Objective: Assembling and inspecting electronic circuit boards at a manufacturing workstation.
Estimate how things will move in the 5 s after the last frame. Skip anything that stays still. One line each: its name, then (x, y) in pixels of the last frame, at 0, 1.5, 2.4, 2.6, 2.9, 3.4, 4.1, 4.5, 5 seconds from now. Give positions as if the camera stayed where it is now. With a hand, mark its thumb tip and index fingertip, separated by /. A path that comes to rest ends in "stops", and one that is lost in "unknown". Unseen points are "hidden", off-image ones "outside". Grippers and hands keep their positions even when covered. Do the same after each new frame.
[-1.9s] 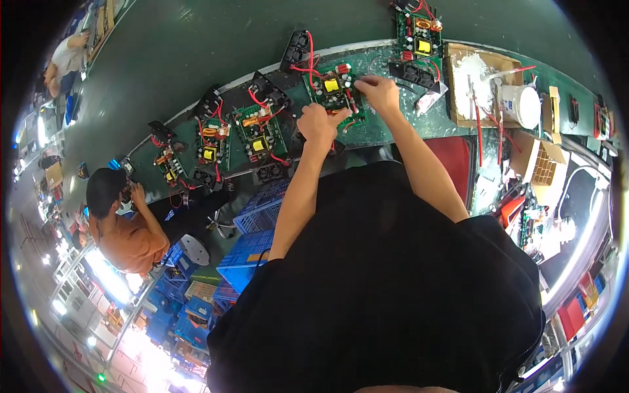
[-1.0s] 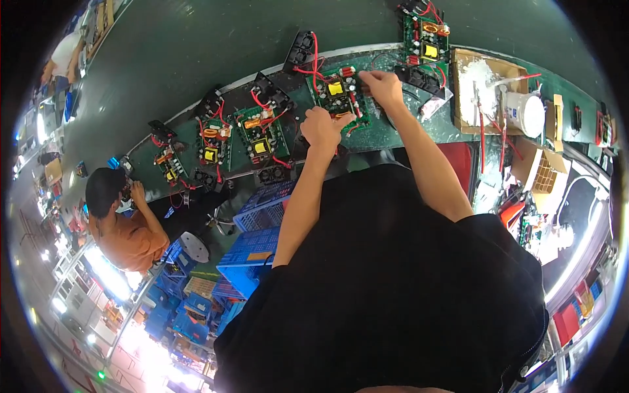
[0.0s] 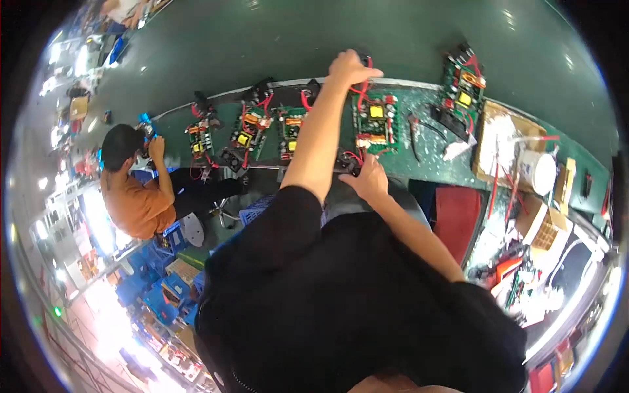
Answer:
green circuit board with red wires and black end panels: (375, 120) (185, 133) (189, 130) stops
green circuit board with red wires and black fan panel: (464, 90) (464, 90) (464, 90) (464, 90) (464, 90) (464, 90) (464, 90) (461, 83) (473, 75)
left hand: (385, 77)/(362, 68) (182, 160)/(185, 162) (210, 182)/(215, 180) (260, 200)/(261, 199) (271, 199)/(275, 199) (286, 185)/(289, 189) (302, 203)/(301, 197) (294, 204)/(300, 207) (327, 203)/(327, 203)
right hand: (352, 172)/(375, 159) (188, 105)/(189, 99) (282, 61)/(284, 58) (439, 94)/(437, 91) (518, 150)/(512, 147) unknown

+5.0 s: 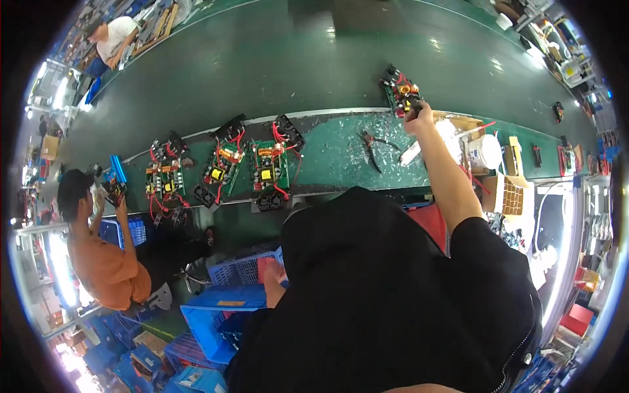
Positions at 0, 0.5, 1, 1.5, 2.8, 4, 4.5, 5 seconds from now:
green circuit board with red wires and black fan panel: (403, 94) (375, 73) (335, 105) (349, 146) (335, 155) stops
left hand: (296, 255)/(296, 256) (271, 203)/(280, 208) (304, 107)/(330, 110) (341, 135)/(350, 136) (341, 169)/(310, 152) (342, 180)/(305, 158) (343, 180)/(306, 158) (337, 183)/(309, 169)
right hand: (420, 98)/(419, 104) (397, 52)/(387, 59) (351, 87)/(345, 92) (359, 147)/(356, 152) (366, 174)/(367, 174) (353, 163)/(354, 163) (352, 161)/(353, 160) (349, 146)/(354, 147)

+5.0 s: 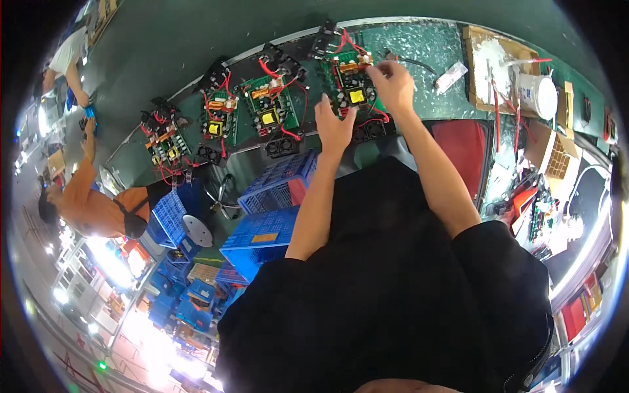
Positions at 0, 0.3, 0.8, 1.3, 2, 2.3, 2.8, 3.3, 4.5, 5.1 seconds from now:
green circuit board with red wires and black fan panel: (353, 84) (360, 77) (361, 74) (356, 74) (360, 66) (356, 66) (362, 61) (360, 80) stops
left hand: (361, 109)/(325, 92) (349, 106)/(340, 100) (351, 105)/(343, 99) (347, 109)/(343, 103) (355, 105)/(345, 98) (355, 104)/(344, 96) (357, 104)/(348, 97) (352, 111)/(345, 103) (353, 125)/(353, 128) (367, 132)/(376, 143)
right hand: (371, 67)/(378, 65) (339, 98)/(350, 91) (344, 96)/(353, 88) (333, 93)/(346, 90) (340, 75)/(354, 81) (334, 71)/(355, 76) (335, 62)/(359, 70) (363, 83)/(374, 88) (394, 125)/(397, 132) (409, 115)/(404, 121)

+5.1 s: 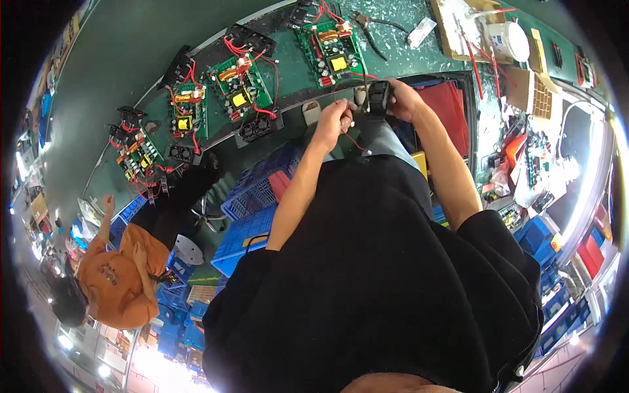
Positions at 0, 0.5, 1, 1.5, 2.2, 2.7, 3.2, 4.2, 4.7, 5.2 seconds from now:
left hand: (346, 99)/(357, 109) (358, 108)/(356, 117) (350, 113)/(350, 108) (338, 103)/(337, 98) (348, 92)/(344, 87) (350, 91)/(352, 78) (346, 88)/(349, 80) (350, 75)/(353, 76) (343, 67)/(339, 64) (339, 69)/(332, 66)
right hand: (386, 79)/(382, 85) (392, 67)/(391, 53) (372, 86)/(392, 79) (363, 101)/(359, 78) (358, 101)/(356, 92) (359, 93)/(357, 83) (358, 88)/(357, 86) (361, 81)/(363, 75) (362, 68)/(362, 62) (361, 65)/(363, 64)

